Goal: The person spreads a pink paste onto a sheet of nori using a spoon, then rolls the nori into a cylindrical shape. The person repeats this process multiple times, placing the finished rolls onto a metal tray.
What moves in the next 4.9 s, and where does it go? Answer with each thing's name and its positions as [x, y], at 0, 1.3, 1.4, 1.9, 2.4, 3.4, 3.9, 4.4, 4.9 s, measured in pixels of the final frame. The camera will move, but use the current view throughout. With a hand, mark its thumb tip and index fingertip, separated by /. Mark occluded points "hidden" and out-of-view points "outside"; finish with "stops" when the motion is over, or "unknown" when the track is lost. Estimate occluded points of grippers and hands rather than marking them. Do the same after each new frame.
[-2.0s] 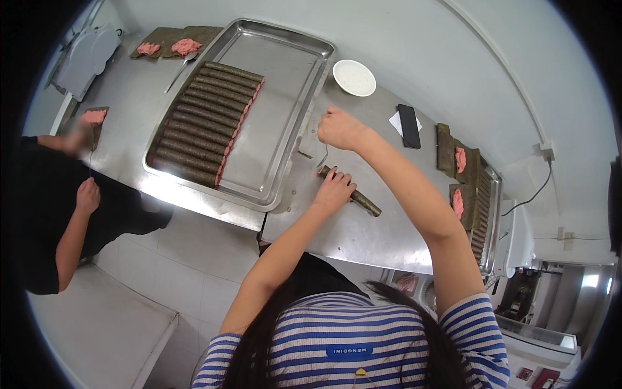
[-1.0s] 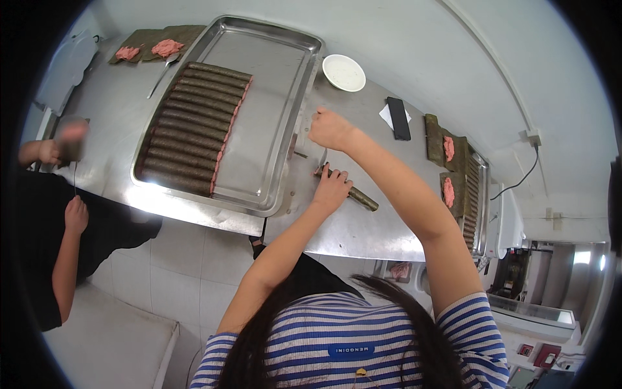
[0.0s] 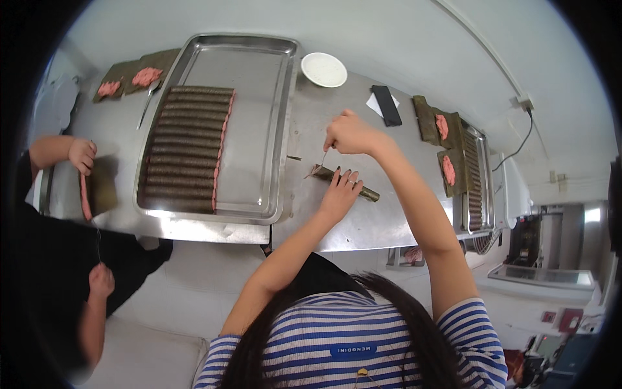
rolled nori cylinder: [346, 183] [320, 182] [326, 181] [324, 195] [333, 211] [343, 237] [347, 240] [324, 250] [379, 219]
metal spoon: [324, 158] [449, 200] stops
left hand: [350, 194]/[358, 180] [298, 177]/[305, 166] [297, 176]/[304, 166] [298, 196]/[303, 188] [309, 222]/[311, 213] [324, 265]/[313, 257] [335, 264]/[330, 259] [317, 268]/[311, 258] [367, 229]/[364, 219]
right hand: [339, 143]/[329, 148] [374, 193]/[378, 179] [349, 194]/[352, 178] [337, 200]/[333, 194] [346, 211]/[341, 206] [349, 242]/[341, 240] [351, 248]/[344, 245] [344, 247]/[337, 238] [396, 221]/[391, 215]

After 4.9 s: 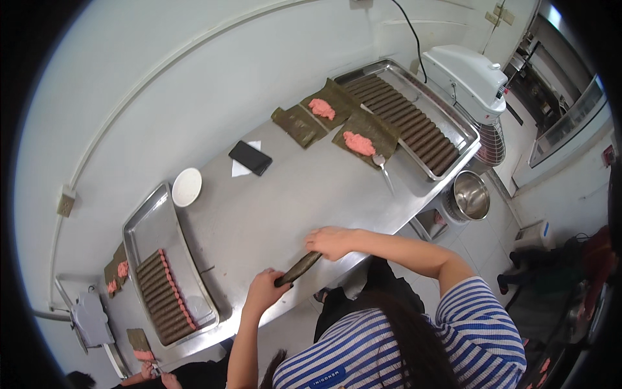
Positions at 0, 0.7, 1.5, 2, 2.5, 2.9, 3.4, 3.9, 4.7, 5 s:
rolled nori cylinder: [301, 266] [365, 87] [344, 83] [345, 83] [344, 84] [347, 80] [347, 81] [348, 83] [348, 76] [348, 76]
left hand: [289, 285]/[286, 277] [352, 99]/[350, 91] [333, 93]/[332, 89] [332, 91]/[332, 89] [328, 92]/[327, 91] [329, 89]/[330, 89] [327, 90]/[327, 89] [330, 99]/[329, 91] [346, 179]/[345, 181] [354, 164]/[356, 166]
right hand: [325, 252]/[315, 251] [381, 85]/[374, 84] [358, 81]/[353, 80] [360, 82]/[354, 80] [359, 83]/[353, 80] [362, 76]/[358, 74] [365, 76]/[361, 76] [369, 78]/[364, 77] [377, 180]/[381, 175] [377, 193]/[383, 187]

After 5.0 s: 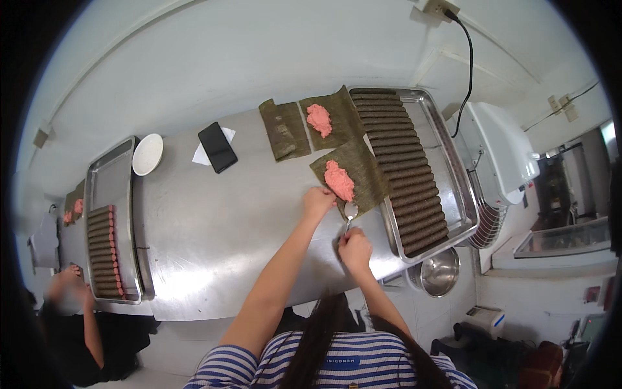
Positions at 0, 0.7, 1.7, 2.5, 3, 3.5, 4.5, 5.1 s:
metal spoon: [348, 225] [338, 225] [203, 248] [183, 260] [181, 249] [179, 259] [182, 248] [182, 238]
nori sheet topped with pink paste: [351, 180] [314, 214] [196, 268] [189, 266] stops
left hand: [333, 194]/[334, 197] [287, 209]/[287, 209] [183, 272]/[184, 270] [189, 280]/[167, 250] [189, 280]/[165, 245] stops
right hand: [342, 238]/[351, 234] [341, 234]/[343, 233] [207, 253]/[208, 251] [198, 264]/[192, 260] [195, 250]/[191, 247] [192, 257]/[187, 253] [194, 249]/[192, 246] [189, 232]/[188, 231]

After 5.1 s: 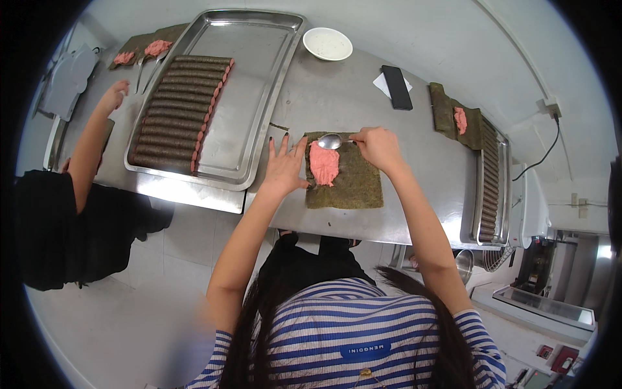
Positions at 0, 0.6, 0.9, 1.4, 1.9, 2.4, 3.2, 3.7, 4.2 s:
metal spoon: [349, 141] [338, 135] [337, 133] [351, 135] [344, 165] [340, 181] [341, 196] [355, 179] [347, 168]
right hand: [360, 140]/[353, 138] [352, 136]/[340, 134] [348, 133]/[341, 131] [362, 137]/[356, 134] [360, 172]/[346, 166] [357, 187]/[343, 182] [352, 204]/[347, 195] [372, 188]/[359, 178] [366, 172]/[349, 167]

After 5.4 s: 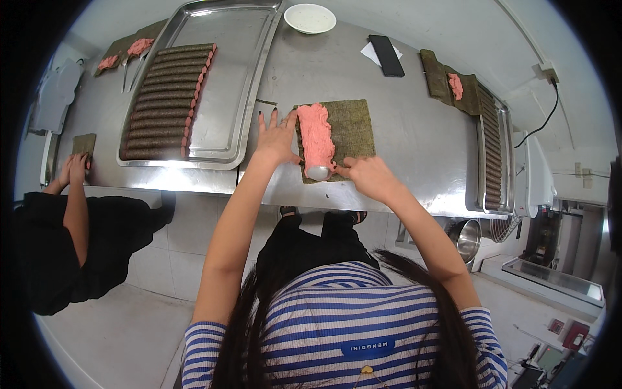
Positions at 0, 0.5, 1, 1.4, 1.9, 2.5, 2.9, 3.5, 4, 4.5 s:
metal spoon: [336, 171] [347, 172] [359, 157] [354, 146] [349, 163] [342, 125] [336, 141] [339, 165] [336, 134] [336, 162]
right hand: [353, 175]/[339, 169] [360, 176]/[351, 169] [379, 161]/[360, 154] [374, 150]/[359, 144] [370, 167]/[353, 163] [361, 127]/[345, 124] [356, 140]/[340, 140] [360, 166]/[343, 164] [358, 140]/[340, 135] [356, 163]/[338, 162]

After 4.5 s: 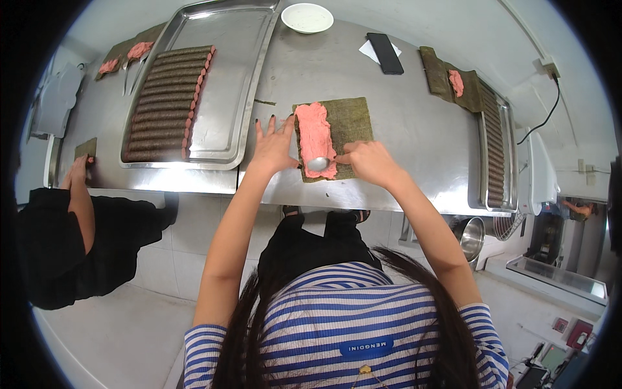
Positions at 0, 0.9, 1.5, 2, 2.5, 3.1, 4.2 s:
metal spoon: [335, 160] [339, 159] [344, 148] [333, 178] [337, 181] [343, 174] [368, 166]
right hand: [356, 161]/[338, 160] [356, 167]/[342, 160] [361, 158]/[348, 150] [347, 190]/[337, 179] [354, 191]/[344, 180] [353, 186]/[350, 176] [382, 174]/[371, 168]

